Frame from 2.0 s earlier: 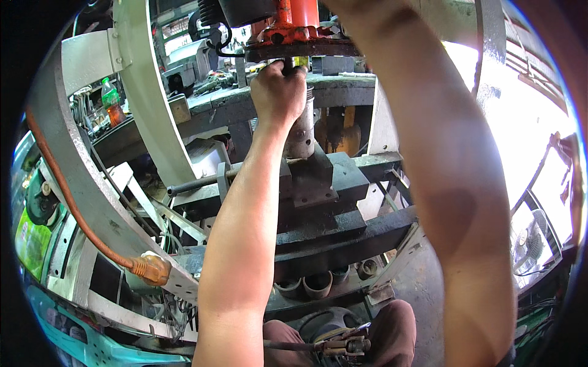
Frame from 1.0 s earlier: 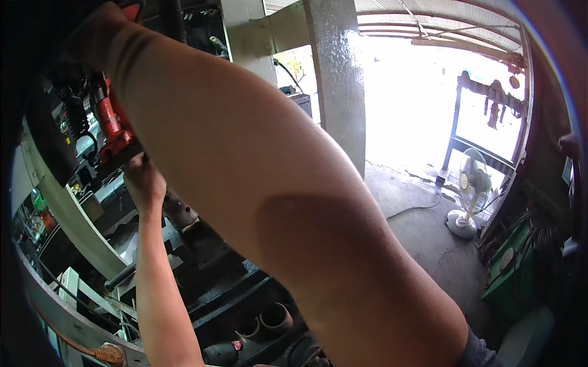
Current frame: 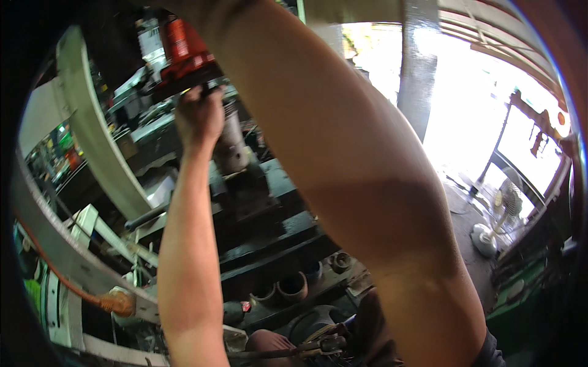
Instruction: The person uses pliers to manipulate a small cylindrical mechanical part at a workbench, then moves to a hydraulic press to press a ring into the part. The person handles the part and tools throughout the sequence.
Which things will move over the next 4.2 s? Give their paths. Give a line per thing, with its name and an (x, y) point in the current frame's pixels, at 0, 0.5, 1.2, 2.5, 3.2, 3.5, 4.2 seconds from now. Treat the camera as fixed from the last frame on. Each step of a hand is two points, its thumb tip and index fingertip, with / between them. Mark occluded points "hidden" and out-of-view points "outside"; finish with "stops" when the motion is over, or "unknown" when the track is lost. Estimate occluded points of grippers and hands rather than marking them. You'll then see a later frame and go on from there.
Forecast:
hollow steel pipe sleeve: (230, 145) (230, 145) (230, 145) (232, 146) (230, 148) (222, 149) (218, 147)
cylindrical starter solenoid with terminals: (230, 109) (232, 108) (231, 109) (229, 106) (223, 114) (205, 119) (201, 119)
short fluted steel rod: (205, 90) (211, 87) (212, 92) (212, 90) (202, 102) (180, 113) (178, 113)
left hand: (218, 90)/(213, 93) (225, 86)/(220, 92) (226, 88)/(223, 93) (227, 91)/(223, 96) (211, 103)/(213, 103) (190, 109)/(195, 104) (189, 112)/(193, 106)
right hand: outside outside (238, 46)/(255, 45) (239, 184)/(252, 156) (239, 183)/(245, 155) (238, 183)/(244, 149) (239, 183)/(237, 140)

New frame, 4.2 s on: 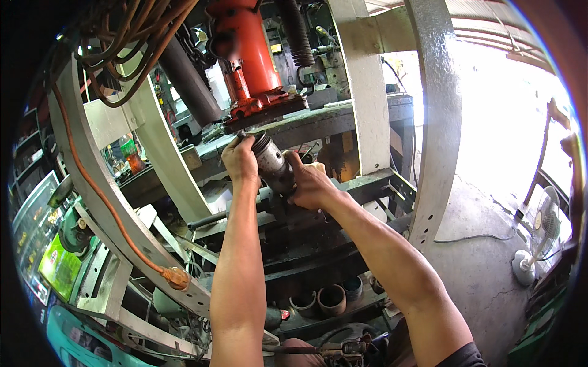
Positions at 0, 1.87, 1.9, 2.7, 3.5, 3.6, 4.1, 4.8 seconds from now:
hollow steel pipe sleeve: (275, 168) hidden hidden (518, 96) (449, 65) (443, 65) (398, 48) (339, 68)
cylindrical starter solenoid with terminals: (260, 143) hidden hidden hidden (444, 85) (437, 87) (403, 99) (365, 93)
left hand: (249, 136)/(253, 131) (536, 213)/(549, 202) (539, 209)/(549, 203) (507, 128)/(515, 125) (441, 85)/(448, 84) (436, 85)/(441, 87) (398, 100)/(399, 96) (365, 94)/(359, 94)

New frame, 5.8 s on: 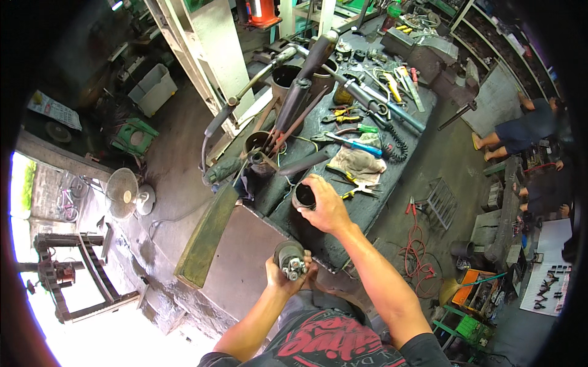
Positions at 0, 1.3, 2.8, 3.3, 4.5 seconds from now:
hollow steel pipe sleeve: (305, 196) (305, 197) (305, 197) (296, 194) (358, 227)
cylindrical starter solenoid with terminals: (290, 260) (362, 217) (367, 209) (386, 211) (363, 212)
short fluted steel rod: hidden hidden (301, 228) (319, 227) (319, 227)
left hand: (280, 250)/(301, 247) (342, 226)/(345, 211) (299, 223)/(280, 220) (306, 187)/(274, 180) (369, 223)/(339, 205)
right hand: (302, 208)/(305, 181) (377, 226)/(356, 209) (370, 220)/(361, 200) (388, 225)/(381, 204) (375, 224)/(355, 207)

